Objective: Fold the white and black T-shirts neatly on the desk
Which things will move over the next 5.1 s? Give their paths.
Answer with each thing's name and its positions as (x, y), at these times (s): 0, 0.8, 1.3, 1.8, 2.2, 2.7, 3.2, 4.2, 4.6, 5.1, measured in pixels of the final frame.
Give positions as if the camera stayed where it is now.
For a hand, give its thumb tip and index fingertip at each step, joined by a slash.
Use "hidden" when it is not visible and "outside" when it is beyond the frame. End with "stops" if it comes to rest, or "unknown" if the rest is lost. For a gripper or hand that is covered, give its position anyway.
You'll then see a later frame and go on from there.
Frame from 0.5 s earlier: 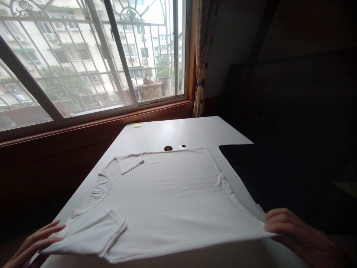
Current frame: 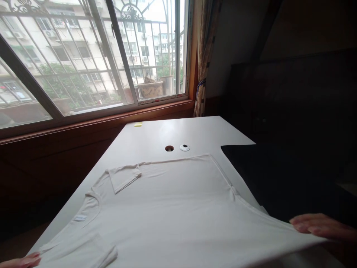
white T-shirt: (160, 196) (160, 187) (162, 186) (160, 186) (163, 185) (159, 186) (158, 185) (162, 208) stops

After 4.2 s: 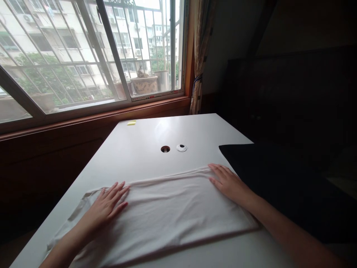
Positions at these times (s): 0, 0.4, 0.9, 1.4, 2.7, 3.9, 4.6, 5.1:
white T-shirt: (159, 216) (158, 215) (159, 215) (157, 213) (156, 209) (154, 210) stops
left hand: (124, 203)/(129, 187) (151, 183)/(151, 182) (146, 181)/(145, 182) (145, 177)/(148, 174) (154, 182)/(156, 169) (102, 203)/(103, 188) (150, 179)/(151, 179) (149, 177)/(148, 179)
right hand: (211, 177)/(208, 166) (213, 171)/(215, 171) (212, 166)/(211, 164) (213, 161)/(211, 160) (203, 170)/(198, 159) (214, 195)/(210, 177) (210, 164)/(208, 164) (208, 160)/(210, 161)

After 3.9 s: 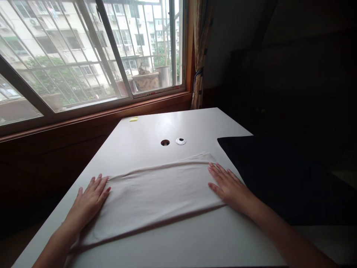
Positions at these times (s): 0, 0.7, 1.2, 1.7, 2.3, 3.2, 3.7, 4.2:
left hand: (107, 189)/(108, 177) (149, 169)/(150, 169) (149, 167)/(148, 169) (147, 166)/(150, 164) (166, 181)/(168, 168) (145, 176)/(149, 166) (143, 186)/(145, 171) (107, 178)/(110, 170)
right hand: (210, 184)/(207, 167) (207, 155)/(206, 156) (206, 151)/(207, 153) (207, 152)/(207, 150) (184, 176)/(179, 165) (200, 162)/(194, 154) (197, 165)/(195, 154) (198, 164)/(197, 153)

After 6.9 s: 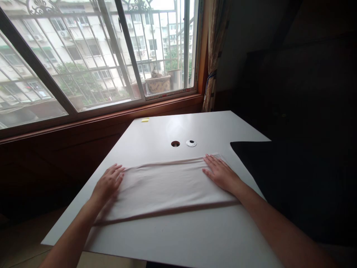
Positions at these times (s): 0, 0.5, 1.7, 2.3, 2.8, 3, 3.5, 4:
white T-shirt: (162, 188) (162, 188) (164, 185) (155, 183) (156, 182) (158, 182) (162, 180) (139, 188)
left hand: (123, 176)/(126, 169) (129, 172)/(129, 163) (159, 173)/(161, 162) (152, 170)/(153, 160) (152, 170)/(153, 160) (146, 170)/(147, 161) (116, 168)/(117, 163) (115, 167)/(116, 164)
right hand: (204, 170)/(203, 158) (206, 169)/(206, 158) (219, 164)/(220, 155) (222, 169)/(227, 171) (220, 166)/(220, 158) (223, 162)/(223, 156) (226, 142)/(228, 138) (148, 162)/(145, 157)

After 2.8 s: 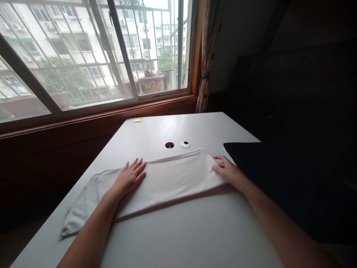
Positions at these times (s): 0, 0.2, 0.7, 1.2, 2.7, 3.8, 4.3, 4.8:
white T-shirt: (149, 186) (151, 186) (155, 184) (132, 194) (181, 198) (180, 199) (177, 200) (172, 203)
left hand: (145, 174)/(147, 163) (138, 174)/(139, 163) (106, 172)/(106, 166) (103, 171)/(105, 168) (159, 178)/(163, 178) (156, 175)/(162, 173) (148, 154)/(153, 152) (121, 210)/(130, 213)
right hand: (214, 167)/(214, 159) (217, 163)/(217, 157) (220, 144)/(222, 139) (141, 166)/(137, 160) (200, 211)/(201, 212) (209, 202)/(203, 204) (213, 177)/(211, 172) outside

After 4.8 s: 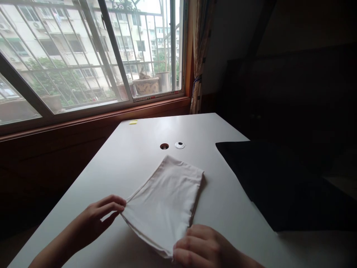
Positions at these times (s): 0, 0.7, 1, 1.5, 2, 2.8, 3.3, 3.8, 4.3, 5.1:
white T-shirt: (167, 203) (167, 209) (168, 205) (168, 203) (168, 202) (170, 200) (165, 202) (165, 202) (161, 205) (175, 208)
left hand: (116, 212)/(125, 215) (173, 176)/(177, 164) (173, 168)/(172, 158) (163, 161)/(162, 153) (175, 169)/(176, 158) (167, 171)/(163, 161) (160, 172)/(155, 163) (156, 173)/(150, 165) (137, 175)/(129, 182) (143, 181)/(146, 177)
right hand: (181, 261)/(173, 263) (184, 187)/(182, 172) (192, 184)/(192, 170) (202, 173)/(199, 163) (196, 181)/(194, 168) (190, 189)/(185, 175) (184, 196)/(177, 181) (192, 185)/(187, 177) (190, 193)/(191, 189) (204, 177)/(204, 179)

